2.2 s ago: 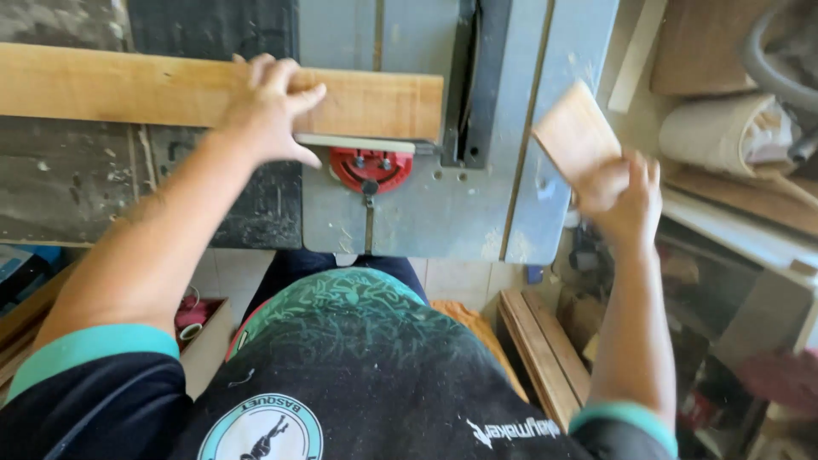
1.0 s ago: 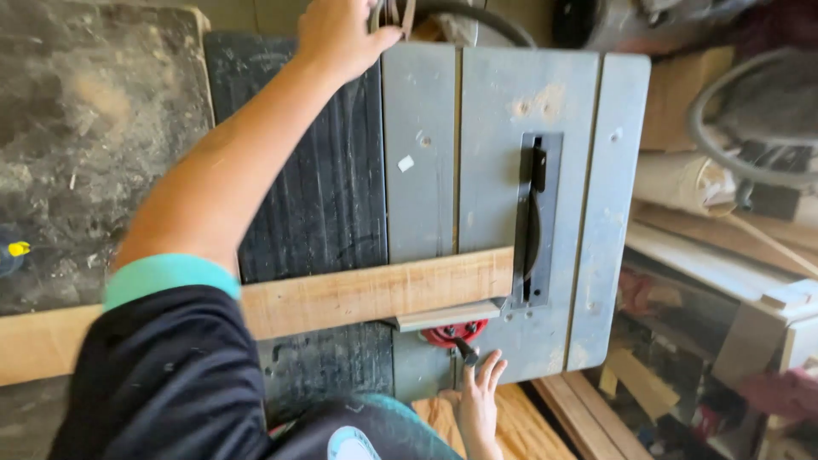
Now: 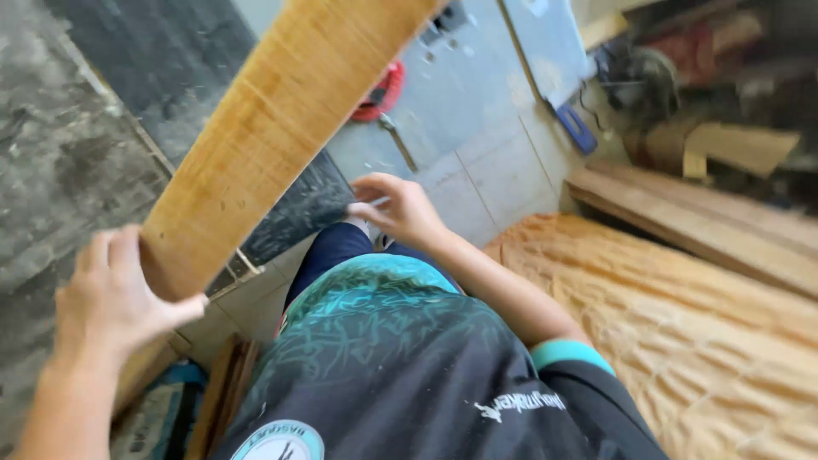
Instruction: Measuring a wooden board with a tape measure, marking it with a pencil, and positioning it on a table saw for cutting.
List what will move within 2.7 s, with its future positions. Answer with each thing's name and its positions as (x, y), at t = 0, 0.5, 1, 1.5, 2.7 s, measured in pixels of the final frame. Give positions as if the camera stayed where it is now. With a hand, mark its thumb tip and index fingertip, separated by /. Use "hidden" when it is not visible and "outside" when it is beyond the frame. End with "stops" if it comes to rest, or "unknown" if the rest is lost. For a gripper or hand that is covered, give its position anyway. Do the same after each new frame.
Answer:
long plain wooden board: (236, 166) (473, 245) (749, 296) (812, 249) (755, 235)
left hand: (200, 310)/(133, 235) (394, 332)/(406, 250) (479, 298)/(483, 260) (548, 258)/(534, 226) (676, 183)/(639, 167)
right hand: (350, 212)/(353, 189) (481, 295)/(486, 282) (684, 274)/(688, 266) (765, 232)/(764, 244) (740, 216)/(720, 221)

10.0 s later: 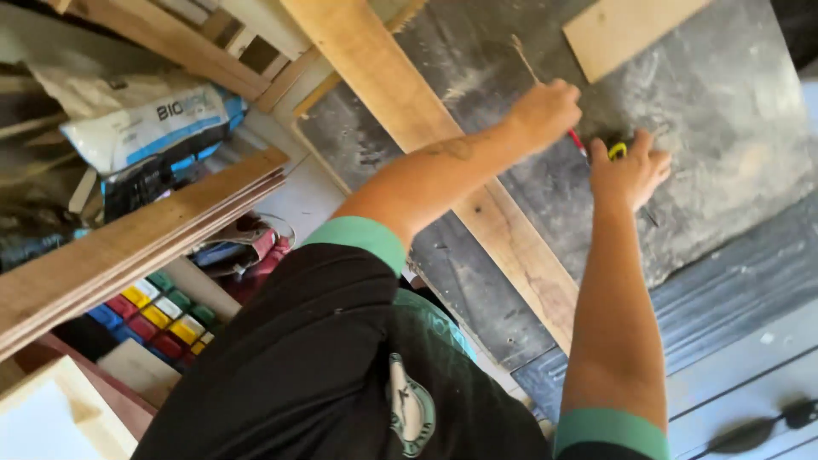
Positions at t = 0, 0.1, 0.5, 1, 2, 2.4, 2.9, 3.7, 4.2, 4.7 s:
yellow and black tape measure: (619, 153) (618, 153) (555, 183) (510, 159) (413, 52) (529, 216) (620, 365) (632, 372) stops
red pencil: (576, 141) (576, 142) (528, 139) (335, 25) (299, 180) (351, 172) (531, 275) (621, 339) (655, 330) (618, 332)
left hand: (566, 120)/(565, 122) (560, 118)/(563, 122) (544, 157)/(543, 156) (366, 36)/(365, 34) (317, 172)/(318, 173) (373, 176)/(371, 169) (544, 282)/(549, 280) (627, 351)/(628, 354) (659, 344)/(631, 346) (624, 346)/(623, 350)
right hand: (597, 146)/(639, 135) (598, 143)/(641, 129) (554, 198)/(567, 158) (502, 162)/(497, 152) (397, 34)/(391, 41) (519, 196)/(518, 195) (623, 357)/(613, 354) (640, 373)/(629, 365) stops

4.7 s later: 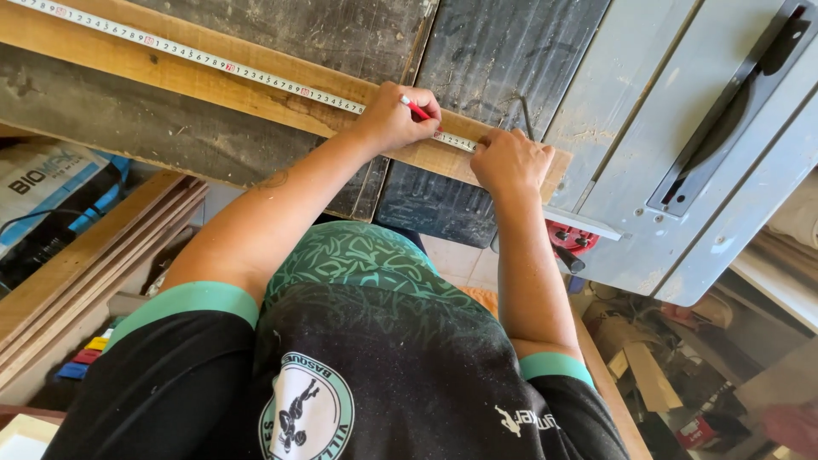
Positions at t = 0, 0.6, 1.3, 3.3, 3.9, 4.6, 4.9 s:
long wooden board with dark stain: (211, 72) (211, 72) (211, 72) (210, 62) (350, 114) (392, 131) (434, 143)
red miter gauge: (571, 236) (571, 236) (571, 236) (571, 236) (571, 236) (562, 243) (548, 236)
yellow and black tape measure: (487, 149) (487, 150) (488, 149) hidden outside hidden hidden
right hand: (487, 146)/(482, 151) (487, 146)/(483, 150) (488, 146)/(483, 149) (326, 132)/(324, 63) (435, 161)/(433, 117) (532, 255)/(572, 268) (533, 263)/(596, 267)

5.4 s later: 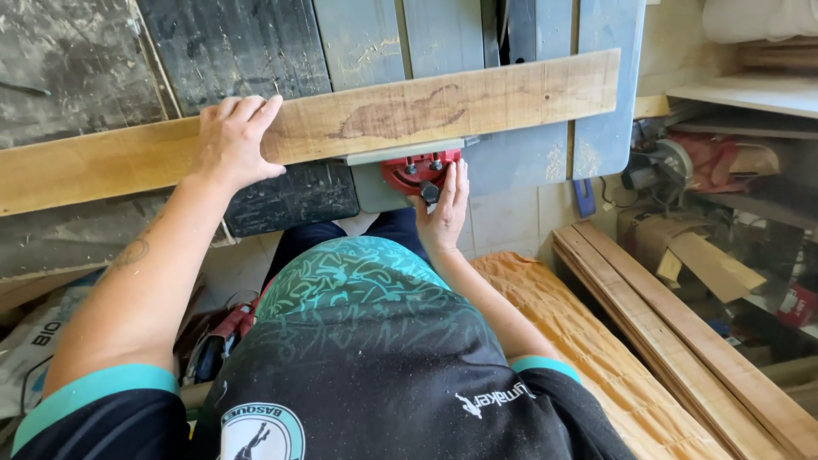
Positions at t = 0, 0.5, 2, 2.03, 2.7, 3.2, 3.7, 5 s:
long wooden board with dark stain: (275, 133) (286, 122) (307, 124) (307, 125) (302, 122) (301, 119) (291, 125) (278, 104)
red miter gauge: (421, 171) (418, 169) (409, 164) (409, 164) (409, 156) (409, 153) (409, 150) (414, 132)
left hand: (280, 169)/(279, 102) (284, 163)/(281, 86) (384, 172)/(409, 103) (383, 172)/(408, 104) (379, 159)/(410, 90) (374, 160)/(411, 90) (377, 159)/(409, 88) (372, 143)/(406, 68)
right hand: (409, 195)/(453, 165) (412, 188)/(444, 162) (422, 199)/(428, 191) (422, 199)/(428, 192) (407, 213)/(418, 223) (415, 184)/(425, 162) (410, 177)/(425, 156) (403, 162)/(419, 144)

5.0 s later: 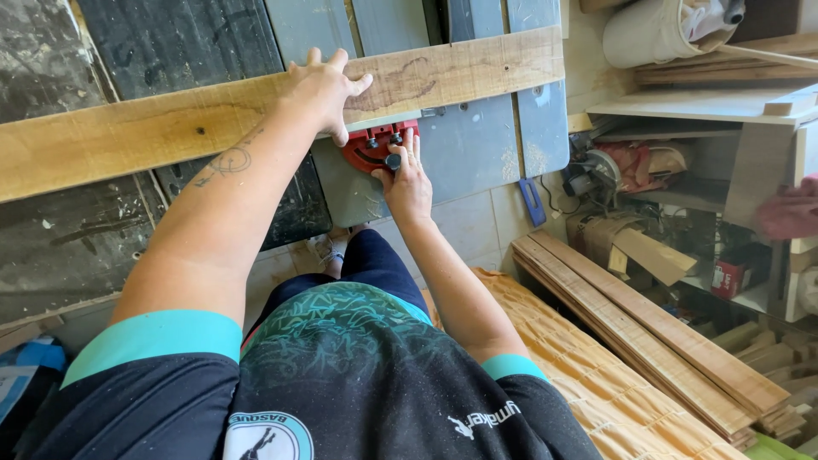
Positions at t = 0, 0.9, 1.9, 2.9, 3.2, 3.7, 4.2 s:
long wooden board with dark stain: (249, 115) (240, 106) (242, 77) (233, 63) (233, 62) (230, 56) (225, 57)
red miter gauge: (380, 144) (377, 135) (373, 115) (369, 100) (369, 100) (366, 94) (365, 94)
left hand: (346, 149)/(372, 77) (345, 139)/(368, 65) (341, 117)/(362, 39) (329, 104)/(356, 22) (330, 102)/(355, 21) (325, 97)/(352, 15) (323, 92)/(345, 10)
right hand: (374, 169)/(389, 151) (372, 160)/(386, 143) (369, 143)/(383, 125) (363, 128)/(378, 108) (364, 126)/(379, 107) (362, 121)/(377, 100) (361, 133)/(385, 94)

